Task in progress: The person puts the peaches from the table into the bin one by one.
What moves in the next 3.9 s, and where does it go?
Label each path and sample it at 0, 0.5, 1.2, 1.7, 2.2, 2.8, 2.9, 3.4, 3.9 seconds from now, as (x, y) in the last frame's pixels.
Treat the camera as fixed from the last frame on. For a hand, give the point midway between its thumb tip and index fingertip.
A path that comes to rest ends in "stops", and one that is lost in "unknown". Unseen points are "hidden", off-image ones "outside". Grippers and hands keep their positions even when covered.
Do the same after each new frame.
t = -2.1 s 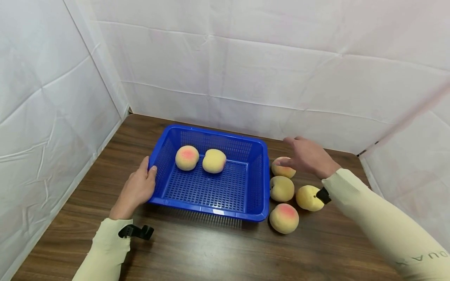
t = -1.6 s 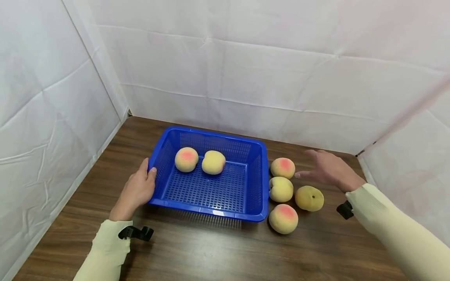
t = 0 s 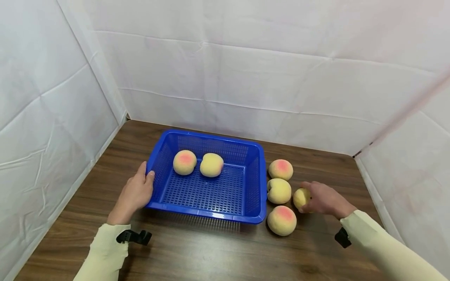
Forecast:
yellow peach: (307, 199) (307, 199) (309, 189) (303, 179) (295, 169) (280, 165) (278, 164) (271, 158) hidden
right hand: (298, 195) (298, 195) (301, 187) (296, 178) (288, 170) (274, 165) (273, 164) (265, 160) unknown

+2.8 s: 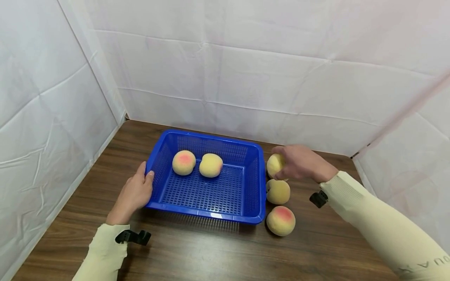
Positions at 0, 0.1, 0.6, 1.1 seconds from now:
yellow peach: (279, 165) (278, 164) (270, 159) hidden
right hand: (274, 165) (272, 164) (264, 160) unknown

